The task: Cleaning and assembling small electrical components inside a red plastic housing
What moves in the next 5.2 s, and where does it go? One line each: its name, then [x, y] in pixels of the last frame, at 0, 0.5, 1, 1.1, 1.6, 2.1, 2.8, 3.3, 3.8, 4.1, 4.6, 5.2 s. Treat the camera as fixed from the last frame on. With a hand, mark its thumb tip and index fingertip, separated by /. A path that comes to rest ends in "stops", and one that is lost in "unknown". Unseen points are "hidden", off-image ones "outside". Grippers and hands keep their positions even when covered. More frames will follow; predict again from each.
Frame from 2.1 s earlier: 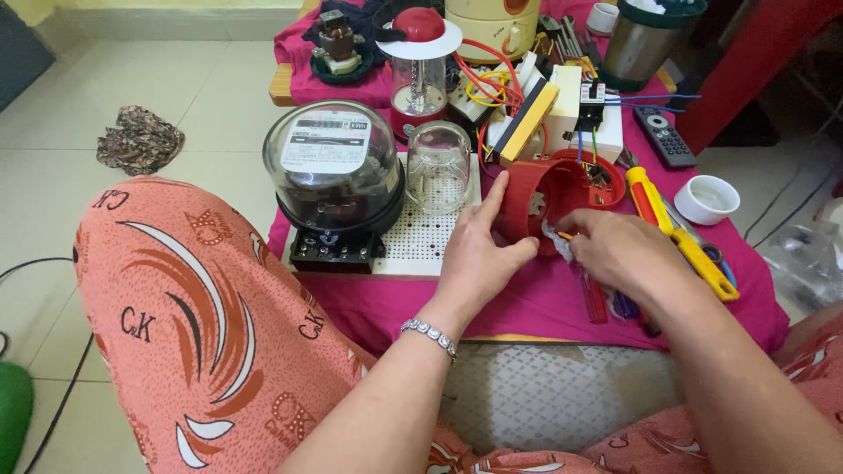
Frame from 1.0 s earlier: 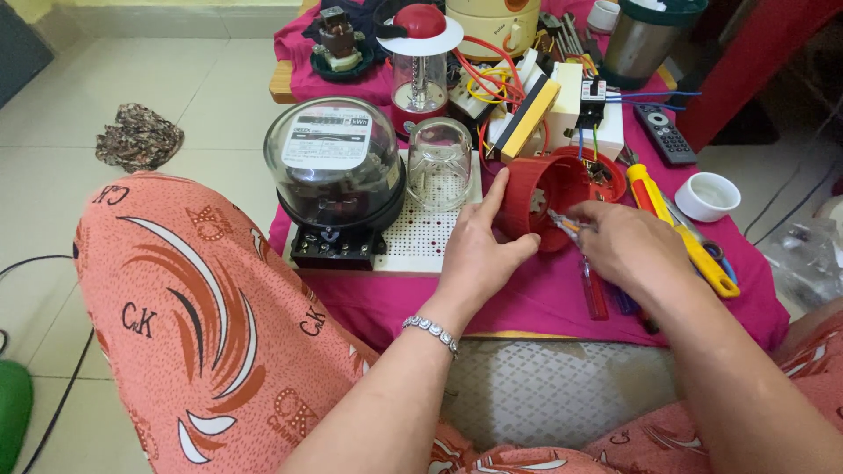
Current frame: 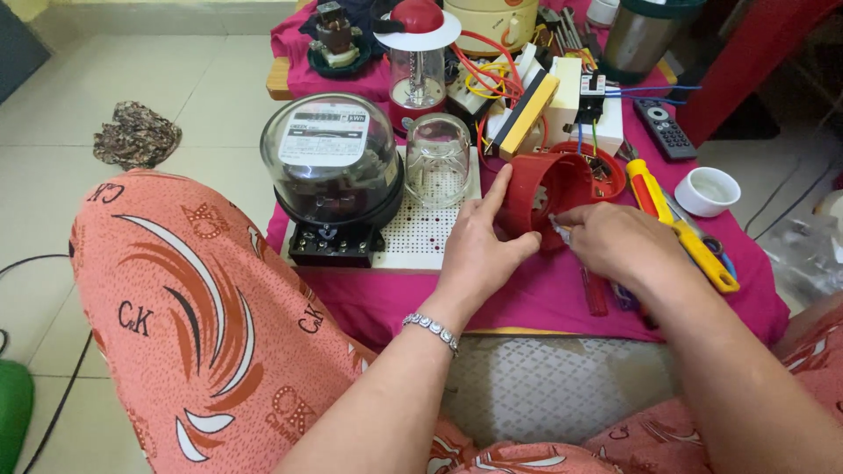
red plastic housing: [547, 199] [548, 199] [547, 199] [549, 209] [552, 218] [553, 219] [562, 223] stops
thin orange tool with white wipe: [561, 229] [561, 223] [600, 229] [597, 235] [598, 255] [593, 251] [589, 260] [592, 252] [592, 254] [590, 269] [602, 255] [592, 267]
left hand: [537, 242]/[508, 169] [538, 242]/[512, 169] [517, 226]/[491, 177] [512, 216]/[493, 183] [531, 218]/[509, 190] [539, 217]/[511, 189] [554, 231]/[528, 187] [555, 235]/[535, 188] [553, 239]/[536, 190] stops
right hand: [581, 231]/[565, 226] [578, 232]/[565, 224] [614, 226]/[582, 209] [615, 230]/[580, 213] [603, 249]/[587, 240] [616, 255]/[602, 250] [608, 260]/[592, 254] [615, 253]/[603, 246] [615, 257]/[603, 245] [604, 270]/[596, 261] [621, 259]/[610, 250] [608, 269]/[597, 264]

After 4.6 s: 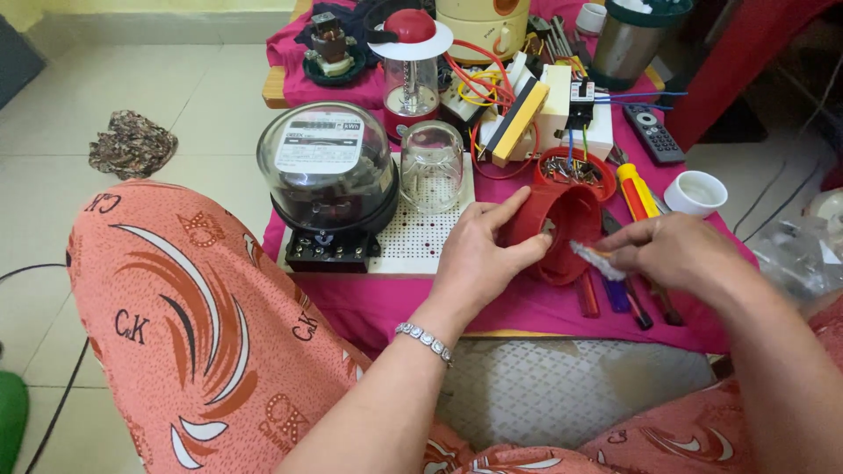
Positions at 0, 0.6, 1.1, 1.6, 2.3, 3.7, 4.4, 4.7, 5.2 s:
thin orange tool with white wipe: [597, 259] [587, 271] [580, 269] [578, 275] [583, 283] [586, 295] [594, 294] [598, 297] [585, 294]
left hand: [544, 244]/[525, 195] [542, 244]/[524, 195] [544, 244]/[525, 195] [549, 247]/[530, 197] [546, 281]/[532, 187] [533, 282]/[530, 188] stops
right hand: [616, 263]/[605, 254] [603, 273]/[592, 268] [596, 271]/[587, 262] [597, 277]/[587, 271] [588, 278]/[574, 279] [587, 286]/[571, 284] [613, 294]/[594, 290] [615, 297]/[598, 295] [591, 292]/[582, 287]

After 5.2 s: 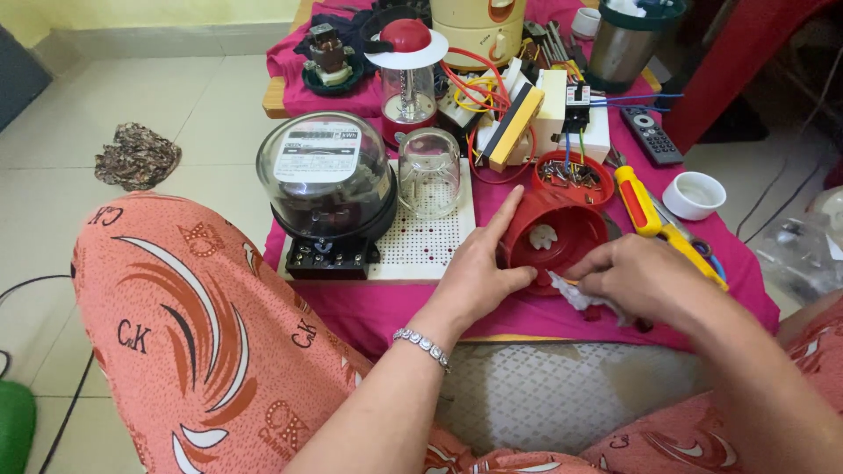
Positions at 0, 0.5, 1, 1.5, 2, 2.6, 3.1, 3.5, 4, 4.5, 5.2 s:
thin orange tool with white wipe: [580, 294] [583, 292] [570, 288] [577, 284] [575, 278] [578, 270] [572, 273] [565, 280] [578, 277] [564, 272] [573, 262]
left hand: [527, 280]/[519, 189] [525, 278]/[519, 188] [531, 277]/[517, 189] [533, 277]/[518, 188] [535, 279]/[520, 189] [537, 278]/[522, 187] [538, 272]/[523, 184] [536, 279]/[508, 190] [536, 250]/[506, 188] [538, 280]/[511, 185] [543, 272]/[507, 185]
right hand: [586, 291]/[577, 286] [597, 291]/[584, 290] [583, 287]/[577, 281] [599, 289]/[589, 285] [602, 279]/[591, 274] [595, 276]/[595, 269] [582, 274]/[589, 270] [581, 281]/[570, 274] [601, 280]/[592, 274] [583, 276]/[582, 271] [595, 259]/[598, 261]

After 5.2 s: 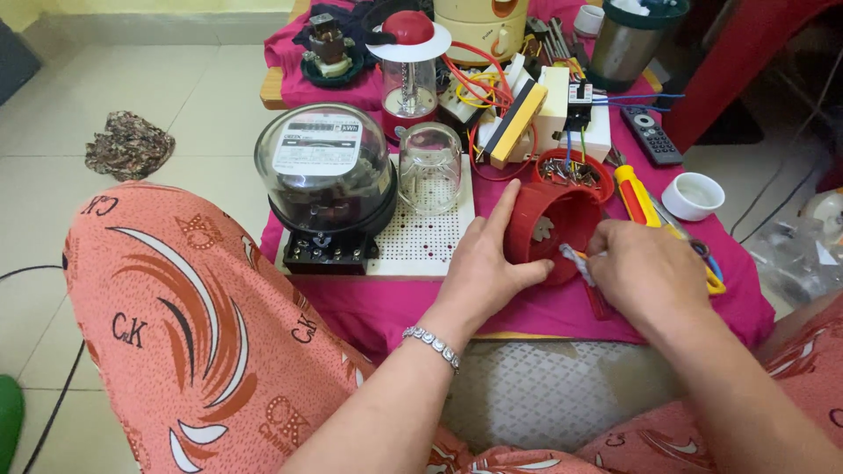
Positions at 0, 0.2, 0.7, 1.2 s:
thin orange tool with white wipe: [577, 262] [563, 267] [563, 267] [559, 276]
right hand: [599, 259]/[601, 261] [587, 271]/[589, 273] [588, 275]/[579, 278] [572, 283]/[579, 283]

